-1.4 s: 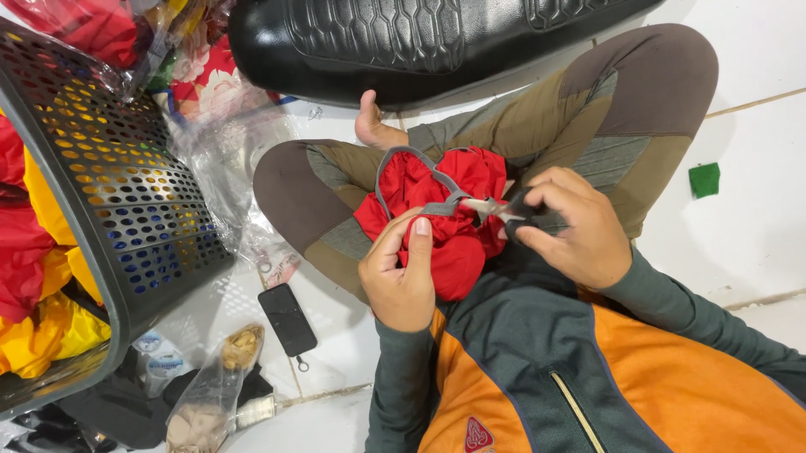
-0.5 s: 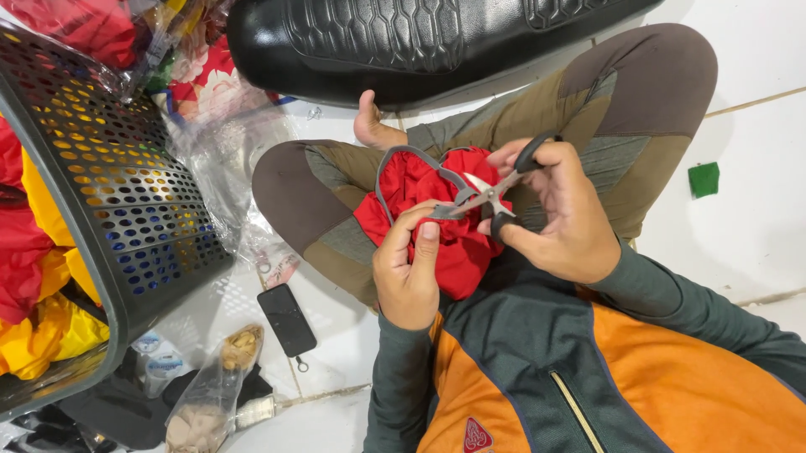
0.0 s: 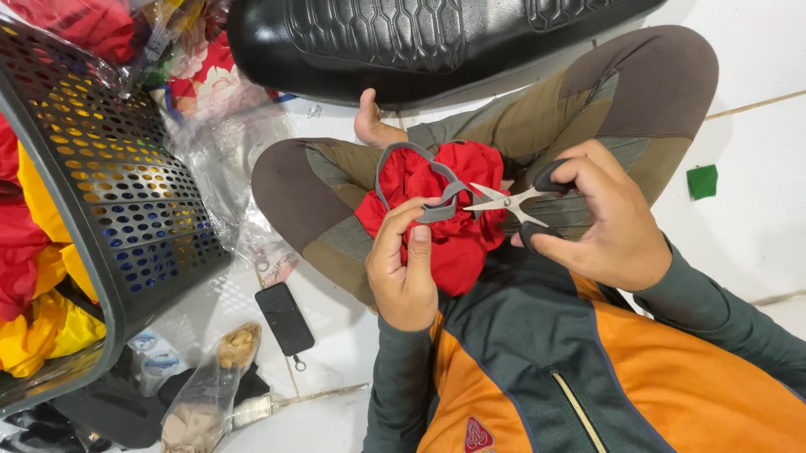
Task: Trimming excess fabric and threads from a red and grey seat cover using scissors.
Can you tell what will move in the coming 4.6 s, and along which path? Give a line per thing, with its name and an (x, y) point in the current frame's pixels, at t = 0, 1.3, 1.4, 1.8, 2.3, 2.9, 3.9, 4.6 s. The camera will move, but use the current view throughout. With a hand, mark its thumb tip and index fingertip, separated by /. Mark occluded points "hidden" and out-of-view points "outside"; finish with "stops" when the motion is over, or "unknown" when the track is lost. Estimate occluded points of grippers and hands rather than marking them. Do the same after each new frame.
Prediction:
black-handled scissors: (516, 203) (500, 218) (505, 208) (573, 194) (517, 210) (540, 195) (524, 202) (526, 200)
left hand: (417, 226)/(426, 214) (428, 228)/(443, 218) (440, 227)/(452, 217) (437, 226)/(456, 221) (461, 230)/(468, 226) (458, 221)/(454, 203) (462, 225)/(462, 206) (462, 224)/(465, 204)
right hand: (522, 235)/(555, 190) (502, 261)/(514, 221) (499, 251)/(511, 219) (520, 219)/(560, 171) (479, 217)/(520, 189) (500, 195)/(537, 179) (471, 224)/(513, 188) (482, 205)/(515, 185)

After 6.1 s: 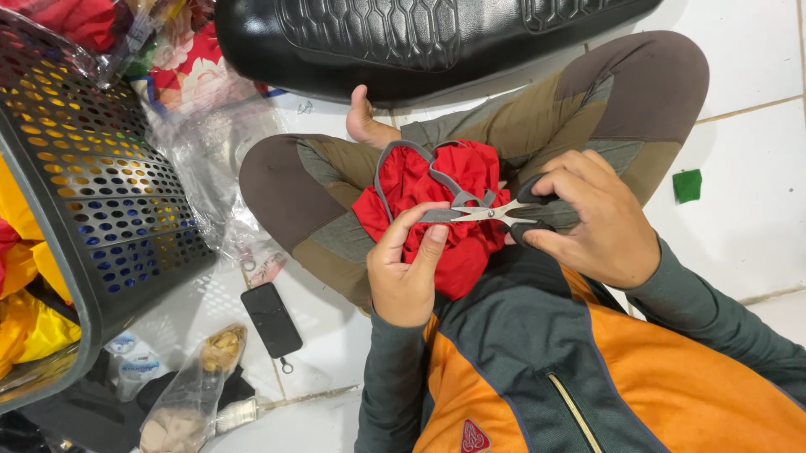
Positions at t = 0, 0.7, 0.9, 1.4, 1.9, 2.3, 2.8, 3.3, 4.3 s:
black-handled scissors: (501, 214) (498, 214) (498, 214) (520, 195) (508, 187) (552, 151) (529, 191) (516, 192) (503, 211)
right hand: (524, 227)/(541, 195) (520, 218)/(540, 198) (517, 220)/(538, 200) (529, 210)/(535, 189) (484, 225)/(514, 184) (505, 179)/(533, 142) (502, 207)/(532, 178) (541, 205)/(561, 168) (524, 235)/(536, 194)

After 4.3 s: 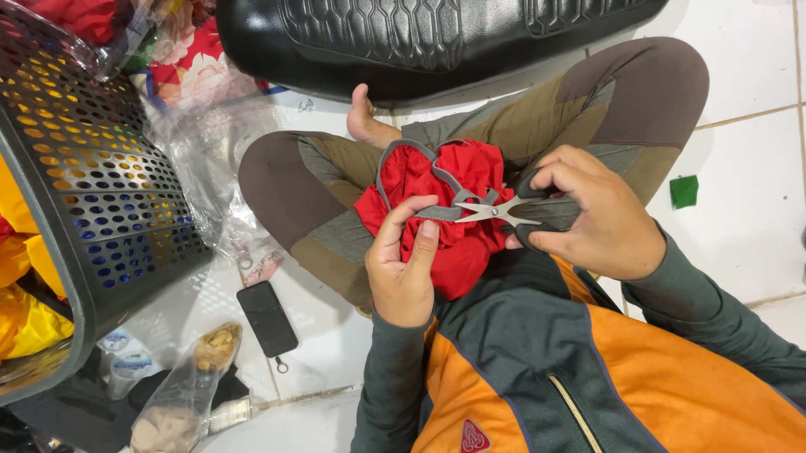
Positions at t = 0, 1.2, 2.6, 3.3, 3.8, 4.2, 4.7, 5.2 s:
red seat cover with grey trim: (438, 211) (443, 210) (440, 209) (439, 209) (440, 208) (441, 209) (457, 210) (452, 210)
black-handled scissors: (504, 211) (518, 202) (491, 215) (506, 190) (506, 211) (513, 184) (522, 158) (553, 124)
left hand: (430, 221)/(432, 201) (419, 219)/(418, 196) (426, 223)/(428, 204) (435, 223)/(436, 204) (426, 219)/(425, 194) (450, 228)/(450, 210) (451, 226)/(458, 209) (406, 206)/(425, 220)
right hand: (524, 236)/(537, 195) (522, 226)/(546, 192) (502, 245)/(518, 213) (509, 224)/(521, 195) (510, 231)/(535, 204) (495, 218)/(525, 173) (530, 184)/(547, 147) (555, 150)/(580, 111)

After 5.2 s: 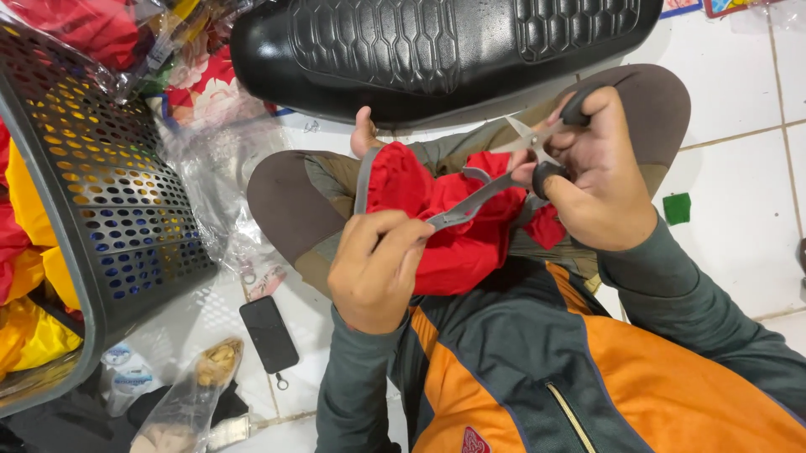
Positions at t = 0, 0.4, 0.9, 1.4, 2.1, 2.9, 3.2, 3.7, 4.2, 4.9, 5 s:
black-handled scissors: (542, 142) (558, 191) (543, 170) (499, 184) (506, 239) (529, 195) (533, 190) (517, 196) (495, 207) (498, 241) (497, 242)
left hand: (408, 217)/(426, 228) (427, 204)/(431, 199) (460, 221)/(466, 220) (450, 232)/(463, 226) (470, 238)/(472, 230) (477, 236)/(481, 226) (474, 238)/(481, 230) (464, 243)/(486, 237) (469, 249)/(469, 250) (440, 243)/(449, 243) (437, 243)/(448, 241)
right hand: (544, 166)/(566, 131) (542, 206)/(572, 174) (517, 201)/(540, 158) (488, 219)/(505, 176) (481, 242)/(506, 219) (493, 210)/(520, 183) (497, 199)/(524, 175) (494, 203)/(516, 177) (479, 218)/(495, 191) (519, 267)/(527, 225) (514, 268)/(519, 224)

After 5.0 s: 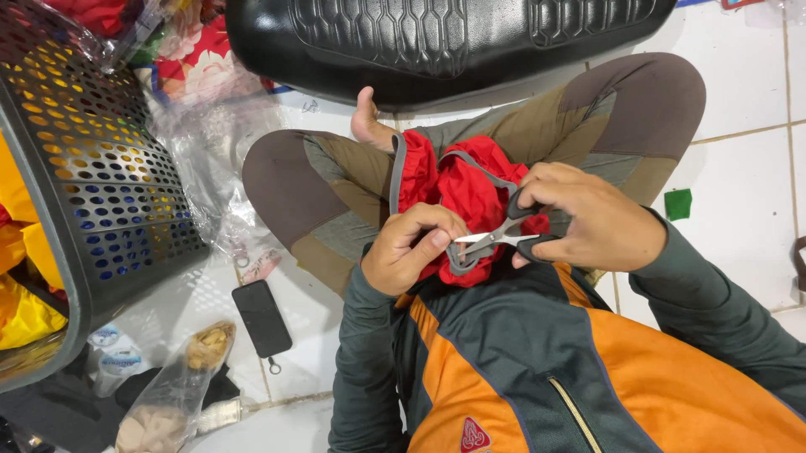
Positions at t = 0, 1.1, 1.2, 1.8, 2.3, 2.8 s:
black-handled scissors: (504, 234) (496, 229) (496, 229) (537, 229) (513, 213) (533, 187)
left hand: (445, 234)/(457, 232) (443, 236)/(454, 243) (443, 235)/(453, 244) (426, 202)/(438, 200) (357, 196)/(361, 202) (406, 218)/(406, 182)
right hand: (520, 262)/(528, 216) (517, 230)/(515, 210) (516, 230)/(515, 213) (492, 277)/(517, 209) (482, 232)/(508, 192) (498, 218)/(519, 169)

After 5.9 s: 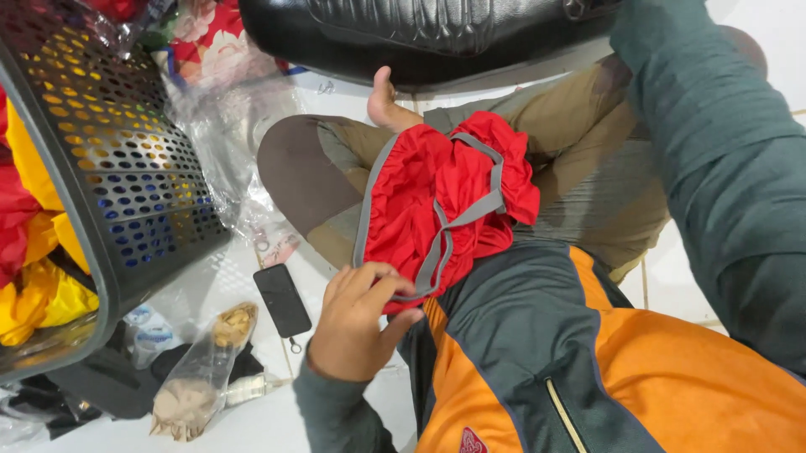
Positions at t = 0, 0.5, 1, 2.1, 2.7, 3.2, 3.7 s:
red seat cover with grey trim: (443, 201) (443, 195) (421, 248) (422, 153) (461, 149) (431, 85) (471, 59)
left hand: (420, 308)/(410, 285) (467, 238)/(467, 221) (326, 258)/(334, 237) (164, 213)/(131, 154) (294, 225)/(288, 189) (202, 186)/(167, 171) (78, 175)/(63, 147)

